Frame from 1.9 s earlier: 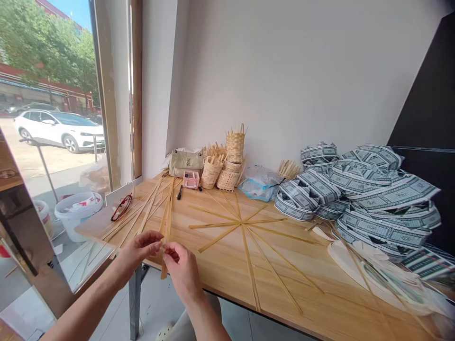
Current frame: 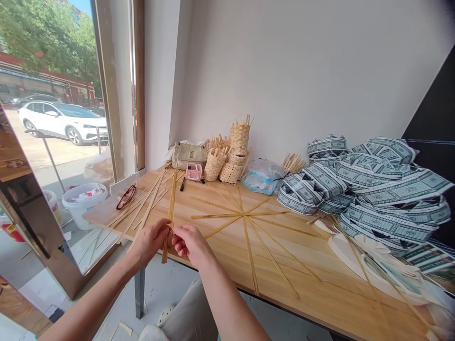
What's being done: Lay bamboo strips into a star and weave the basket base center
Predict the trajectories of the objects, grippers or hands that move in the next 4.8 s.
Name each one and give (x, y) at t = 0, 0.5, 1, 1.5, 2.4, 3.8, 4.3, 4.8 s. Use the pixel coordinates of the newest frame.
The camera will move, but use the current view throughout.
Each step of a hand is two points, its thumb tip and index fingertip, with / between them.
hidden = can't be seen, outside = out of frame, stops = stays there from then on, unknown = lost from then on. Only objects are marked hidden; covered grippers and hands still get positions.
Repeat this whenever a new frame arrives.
left hand: (170, 229)/(172, 224) (177, 221)/(175, 218) (174, 219)/(173, 220) (168, 224)/(174, 218) (167, 224)/(175, 219) (161, 214)/(166, 210) (164, 212)/(164, 210) (170, 224)/(171, 222)
right hand: (171, 228)/(174, 235) (167, 228)/(168, 237) (169, 228)/(173, 236) (167, 231)/(167, 231) (167, 228)/(166, 228) (166, 242)/(165, 243) (178, 233)/(174, 231) (170, 223)/(162, 211)

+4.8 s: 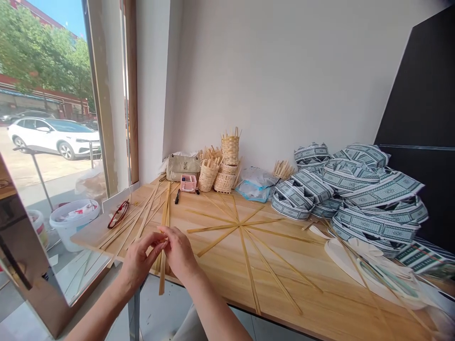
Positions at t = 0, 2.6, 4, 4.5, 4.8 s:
wide bamboo strip: (166, 224) (225, 247) (213, 234) (220, 241) (222, 244)
left hand: (164, 242)/(165, 240) (243, 293)/(236, 270) (228, 315)/(227, 299) (226, 301)/(229, 285) (228, 290)/(224, 281)

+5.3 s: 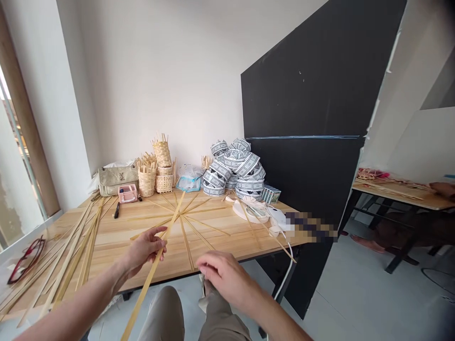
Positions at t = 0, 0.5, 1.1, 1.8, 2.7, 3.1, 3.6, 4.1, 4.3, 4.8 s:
wide bamboo strip: (164, 242) (177, 219) (180, 215) stops
left hand: (170, 240)/(168, 229) (179, 216)/(178, 211) (182, 213)/(180, 210) (182, 215)/(181, 213) (176, 238)/(179, 232) (176, 238)/(179, 233) (173, 250)/(177, 241) (172, 252)/(175, 246) (172, 252)/(174, 246) (165, 268)/(170, 260)
right hand: (205, 267)/(197, 274) (199, 212)/(192, 210) (182, 202)/(183, 205) (181, 204)/(183, 206) (182, 207)/(183, 207) stops

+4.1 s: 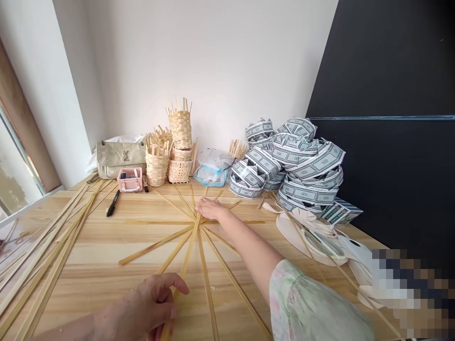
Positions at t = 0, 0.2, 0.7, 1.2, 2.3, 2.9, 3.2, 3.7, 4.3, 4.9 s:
left hand: (179, 314)/(184, 294) (178, 314)/(183, 296) outside/(174, 329) (169, 299)/(182, 292) (193, 232)/(200, 220) (194, 234)/(201, 222) (195, 235)/(201, 223) (196, 236)/(202, 224) (195, 236)/(200, 224) (195, 242)/(201, 229)
right hand: (196, 207)/(197, 206) (196, 209)/(197, 208) (197, 209)/(198, 205) (196, 207)/(197, 205) (195, 207)/(197, 205) (195, 206)/(197, 204) (195, 207)/(197, 203) (197, 204)/(200, 196) (199, 290)/(196, 261) (195, 309)/(193, 268)

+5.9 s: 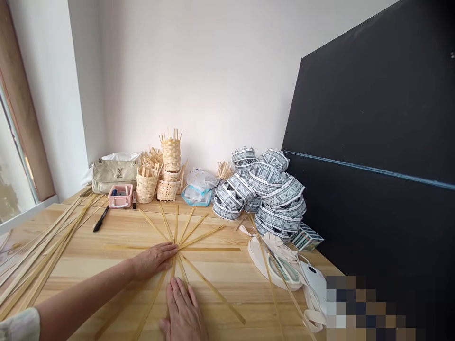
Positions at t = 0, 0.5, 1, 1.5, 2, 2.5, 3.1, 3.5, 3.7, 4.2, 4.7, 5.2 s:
left hand: (171, 265)/(180, 251) (171, 264)/(180, 251) (171, 264)/(181, 250) (171, 261)/(180, 248) (171, 260)/(180, 249) (170, 260)/(182, 246) (171, 260)/(180, 250) (170, 260)/(179, 250) (170, 260)/(180, 248) (170, 258)/(179, 247) (173, 238)/(181, 230) (178, 233)/(185, 228)
right hand: (160, 320)/(165, 285) (162, 315)/(166, 280) (182, 234)/(182, 225) (182, 231)/(183, 226) (181, 230)/(182, 222) (177, 229)/(176, 220) (176, 227)/(176, 219) (176, 225)/(177, 218) (176, 226)/(177, 218) (188, 235)/(186, 227) (190, 236)/(187, 227) (186, 232)/(183, 225)

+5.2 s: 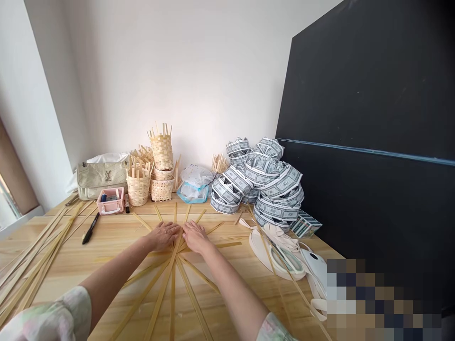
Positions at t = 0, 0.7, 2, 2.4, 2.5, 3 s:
wide bamboo strip: (178, 244) (174, 254) stops
thin bamboo strip: (290, 262) (290, 262) (288, 270) (300, 270) (306, 277) (313, 290)
left hand: (176, 236)/(183, 229) (160, 238)/(169, 233) unknown
right hand: (184, 233)/(181, 226) (198, 258)/(192, 244) outside/(321, 327) outside outside outside

